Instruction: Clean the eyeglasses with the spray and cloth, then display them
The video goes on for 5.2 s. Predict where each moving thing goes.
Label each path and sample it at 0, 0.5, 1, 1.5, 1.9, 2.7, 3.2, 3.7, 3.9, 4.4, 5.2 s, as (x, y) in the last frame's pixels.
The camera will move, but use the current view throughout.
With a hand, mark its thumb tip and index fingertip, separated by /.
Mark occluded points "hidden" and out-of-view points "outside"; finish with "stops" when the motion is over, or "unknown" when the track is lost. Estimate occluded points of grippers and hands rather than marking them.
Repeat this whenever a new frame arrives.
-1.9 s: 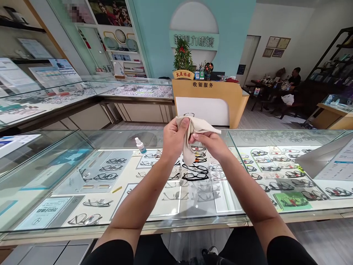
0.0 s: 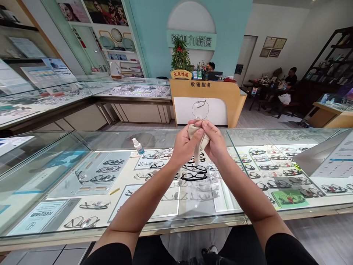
thin metal-rimmed eyeglasses: (200, 121) (202, 120) (200, 121) (202, 120) (200, 122) (212, 121) (206, 131) (198, 116) (195, 114) stops
beige cleaning cloth: (198, 138) (201, 137) (198, 139) (201, 138) (198, 142) (166, 127) (184, 136) (170, 131) (167, 130) stops
left hand: (206, 129)/(202, 129) (209, 136)/(207, 133) (205, 127)/(203, 127) (207, 133)/(206, 134) (204, 128)/(200, 133) (185, 119)/(168, 133) (206, 143)/(196, 119) (194, 129)/(178, 113) (190, 124)/(174, 111) stops
right hand: (201, 121)/(197, 127) (206, 119)/(201, 123) (201, 122)/(202, 128) (205, 120)/(206, 125) (200, 123)/(201, 129) (215, 121)/(218, 128) (212, 131)/(216, 138) (215, 125)/(220, 113) (208, 128)/(218, 111) (208, 125)/(218, 113) (208, 124)/(218, 114)

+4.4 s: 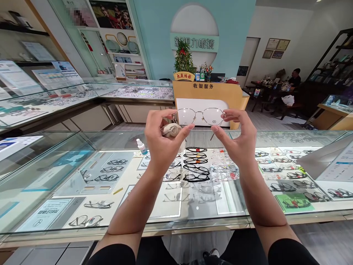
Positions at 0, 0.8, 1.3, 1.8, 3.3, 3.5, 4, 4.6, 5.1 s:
left hand: (194, 124)/(179, 114) (194, 124)/(180, 111) (194, 124)/(177, 111) (194, 125)/(176, 109) (195, 124)/(172, 105) (193, 124)/(170, 104) (192, 126)/(167, 107) (193, 126)/(169, 106) (194, 126)/(173, 106)
right hand: (212, 126)/(221, 114) (212, 125)/(222, 116) (213, 125)/(224, 114) (214, 125)/(223, 115) (210, 127)/(219, 112) (209, 127)/(219, 114) (229, 122)/(224, 118) stops

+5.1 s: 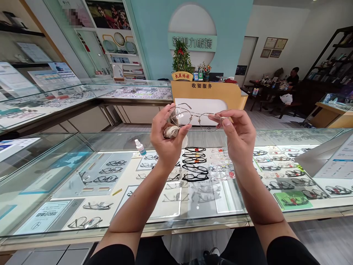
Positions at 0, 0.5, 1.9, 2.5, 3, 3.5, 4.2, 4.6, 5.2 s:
thin metal-rimmed eyeglasses: (196, 118) (197, 118) (200, 128) (192, 117) (184, 130) (175, 144) (172, 149) stops
beige cleaning cloth: (172, 132) (173, 131) (182, 136) (183, 137) (175, 129) (150, 141) (149, 164) (140, 174) (122, 195)
left hand: (191, 126)/(170, 106) (193, 125)/(172, 107) (200, 134)/(189, 110) (201, 129)/(200, 130) (181, 133)/(181, 134) (171, 147)/(171, 144) (156, 153)/(157, 148) unknown
right hand: (223, 121)/(221, 117) (223, 117)/(221, 115) (205, 128)/(203, 134) (200, 129)/(194, 127) (213, 137)/(232, 154) (232, 188)/(249, 202) (234, 194)/(246, 211) (235, 192)/(248, 209) (255, 189)/(251, 199)

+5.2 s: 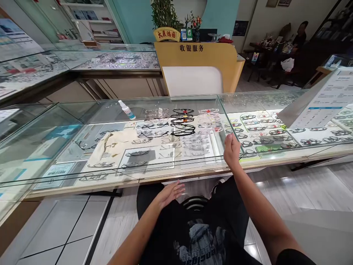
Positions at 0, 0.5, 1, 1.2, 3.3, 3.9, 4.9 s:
white display drawer with glass front: (182, 175) (183, 174) (184, 177) (184, 179) (185, 194) stops
clear-framed eyeglasses: (211, 130) (211, 130) (211, 130) (211, 130) hidden (213, 154) (212, 151)
left hand: (181, 180)/(181, 181) (181, 174)/(179, 177) (183, 180)/(181, 183) (183, 184)/(181, 187) (181, 220)/(174, 223) (183, 217)/(177, 220) (183, 215)/(180, 219)
right hand: (229, 135)/(227, 145) (228, 135)/(229, 146) (223, 132)/(227, 144) (223, 129)/(226, 141) unknown

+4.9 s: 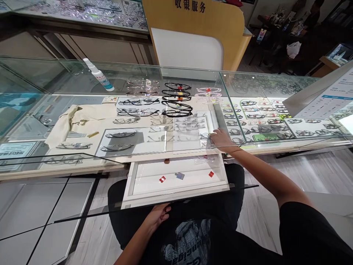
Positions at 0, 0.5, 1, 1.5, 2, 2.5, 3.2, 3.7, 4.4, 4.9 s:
left hand: (174, 201)/(170, 203) (174, 202)/(172, 202) (173, 201)/(169, 203) (174, 203)/(168, 204) (174, 203)/(169, 203) (174, 202)/(169, 204) (177, 198)/(172, 205) (172, 199)/(159, 208) (209, 99)/(204, 98) (213, 97)/(207, 99)
right hand: (214, 140)/(212, 142) (212, 141)/(210, 141) (213, 142)/(212, 145) (213, 139)/(212, 141) (213, 138)/(210, 140) (214, 143)/(213, 145) (213, 153)/(209, 155) (255, 115)/(253, 114) (254, 112)/(253, 110) (254, 111)/(253, 110)

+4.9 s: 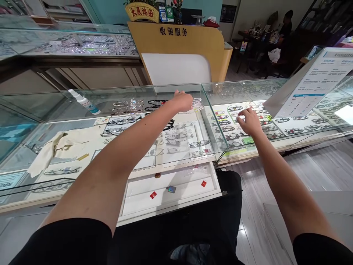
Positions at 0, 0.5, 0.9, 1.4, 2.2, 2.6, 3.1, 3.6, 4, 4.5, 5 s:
bunch of clear pinkish eyeglasses: (192, 107) (198, 177) (198, 174) (194, 136) (196, 133) stops
left hand: (195, 109)/(190, 111) (204, 179)/(198, 182) (200, 177)/(196, 180) (194, 138)/(194, 141) (197, 134)/(197, 136) (198, 134)/(198, 137) (198, 134)/(197, 136) (203, 133)/(198, 127) (204, 134)/(199, 128) (203, 134)/(199, 131) (209, 175)/(194, 181)

